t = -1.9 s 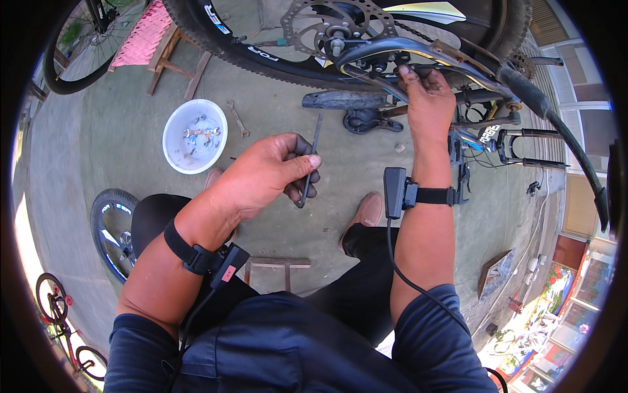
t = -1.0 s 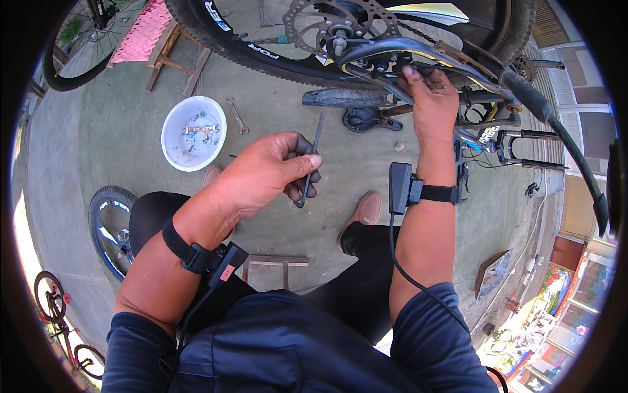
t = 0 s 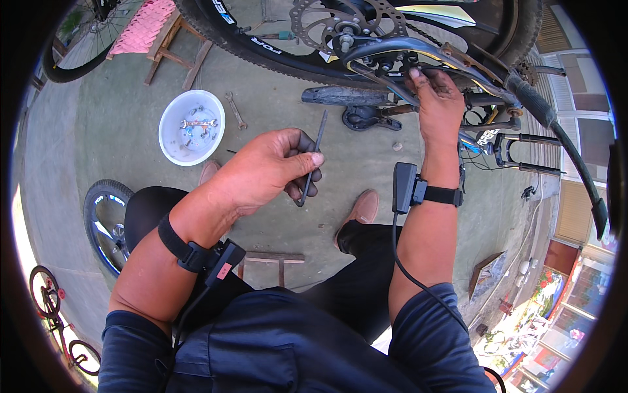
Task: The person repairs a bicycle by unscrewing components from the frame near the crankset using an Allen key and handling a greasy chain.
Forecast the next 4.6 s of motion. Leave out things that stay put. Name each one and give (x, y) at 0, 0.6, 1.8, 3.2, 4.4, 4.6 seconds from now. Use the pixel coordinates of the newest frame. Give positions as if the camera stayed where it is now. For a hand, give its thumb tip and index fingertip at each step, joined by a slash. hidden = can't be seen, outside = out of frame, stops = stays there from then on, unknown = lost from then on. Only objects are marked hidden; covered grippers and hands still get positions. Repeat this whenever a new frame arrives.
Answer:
black L-shaped Allen key: (315, 158) (315, 157) (326, 153) (359, 146) (348, 95) (362, 115)
left hand: (321, 155)/(317, 162) (323, 155)/(315, 163) (333, 147)/(327, 158) (357, 156)/(350, 153) (347, 119)/(338, 110) (353, 127)/(349, 117)
right hand: (413, 72)/(415, 71) (420, 74)/(416, 68) (396, 77)/(392, 74) (393, 133)/(380, 122) (416, 117)/(413, 105) (396, 117)/(391, 106)

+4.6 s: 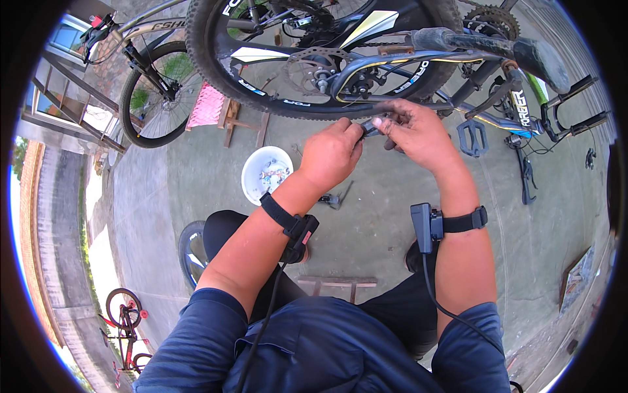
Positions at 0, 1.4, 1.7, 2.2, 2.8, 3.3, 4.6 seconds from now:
black L-shaped Allen key: (359, 132) (361, 123) (358, 123) (350, 125) (350, 125) (365, 134) (366, 154)
left hand: (360, 143)/(355, 136) (369, 122)/(369, 132) (363, 121)/(364, 130) (349, 118)/(358, 125) (347, 116)/(356, 121) (341, 136)/(332, 126) (366, 161)/(367, 161)
right hand: (376, 123)/(379, 116) (376, 161)/(383, 148) (371, 160)/(378, 149) (361, 160)/(366, 150) (361, 158)/(365, 149) (376, 151)/(380, 145) (373, 136)/(371, 133)

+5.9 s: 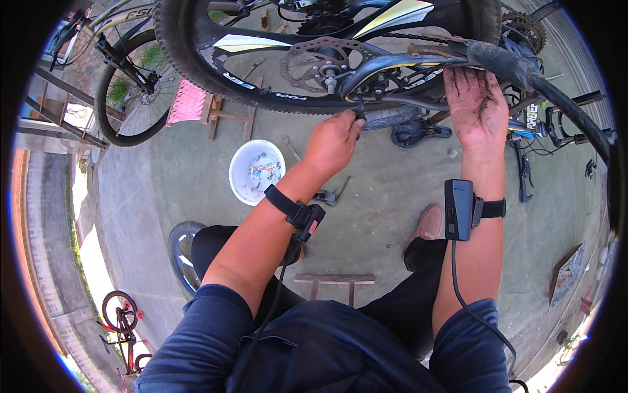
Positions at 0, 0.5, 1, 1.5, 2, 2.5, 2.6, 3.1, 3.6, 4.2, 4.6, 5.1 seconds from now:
black L-shaped Allen key: (361, 114) (345, 118) (330, 107) (321, 106) (326, 122) (350, 156) (365, 153) (375, 141) (375, 131) (367, 127) stops
left hand: (361, 123)/(355, 123) (346, 121)/(335, 120) (334, 121)/(322, 119) (328, 116)/(317, 111) (324, 126)/(318, 121) (345, 148)/(356, 141) (358, 145)/(366, 141) (373, 131)/(376, 128) (372, 121)/(378, 125) (365, 118)/(370, 122) stops
right hand: (490, 71)/(479, 58) (489, 72)/(480, 60) (488, 69)/(475, 57) (488, 68)/(473, 59) (483, 65)/(467, 55) (392, 137)/(389, 141) (379, 164)/(380, 166) (383, 169)/(385, 168) (376, 166)/(383, 171) (372, 162)/(375, 166) (371, 161)/(370, 163) (376, 153)/(370, 156)

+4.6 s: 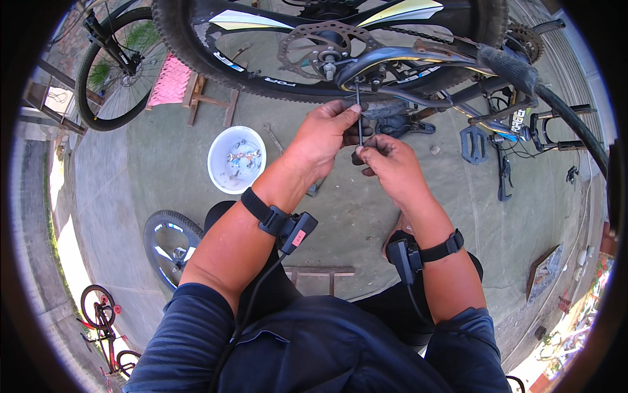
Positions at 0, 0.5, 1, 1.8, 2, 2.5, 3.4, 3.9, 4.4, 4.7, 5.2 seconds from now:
black L-shaped Allen key: (359, 116) (362, 118) (358, 125) (358, 123) (360, 117) (363, 120) (363, 121) (361, 138) (331, 113) (329, 105) (331, 106)
left hand: (358, 106)/(362, 112) (359, 106)/(363, 112) (356, 106)/(364, 113) (359, 106)/(368, 118) (364, 104)/(366, 116) (360, 104)/(370, 115) (365, 107)/(366, 114) (340, 128)/(341, 131) (330, 107)/(338, 114) (325, 99)/(334, 103) (324, 101)/(333, 104)
right hand: (361, 151)/(359, 153) (368, 144)/(361, 146) (375, 134)/(355, 141) (368, 130)/(352, 140) (361, 136)/(354, 139) (373, 129)/(360, 143) (362, 141)/(357, 152) (381, 149)/(383, 137) (431, 95)/(433, 87) (501, 81)/(483, 67) (484, 72)/(475, 62)

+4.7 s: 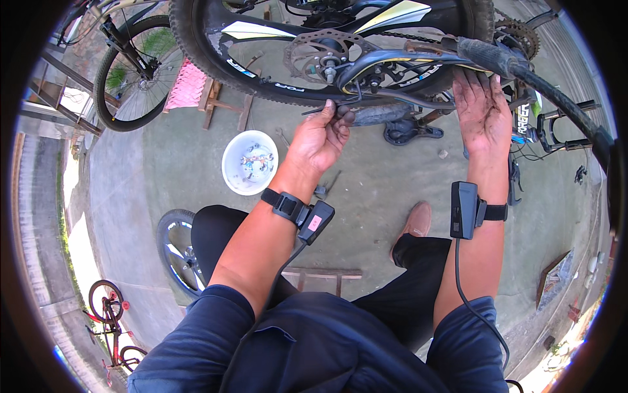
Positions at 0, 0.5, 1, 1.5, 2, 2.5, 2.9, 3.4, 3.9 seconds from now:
black L-shaped Allen key: (334, 108) (337, 109) (343, 108) (329, 97) (355, 85) (348, 102) (344, 114) (331, 107) hidden
left hand: (329, 102)/(338, 106) (329, 105)/(338, 108) (335, 104)/(342, 107) (328, 92)/(334, 96) (365, 83)/(352, 85) (381, 87)/(367, 86) (328, 98)/(338, 109) (315, 103)/(327, 104) unknown
right hand: (496, 78)/(479, 65) (480, 71)/(471, 61) (481, 71)/(471, 62) (480, 71)/(470, 60) (479, 72)/(469, 60) (479, 70)/(470, 59) (480, 71)/(470, 59) (470, 65)/(457, 55) unknown

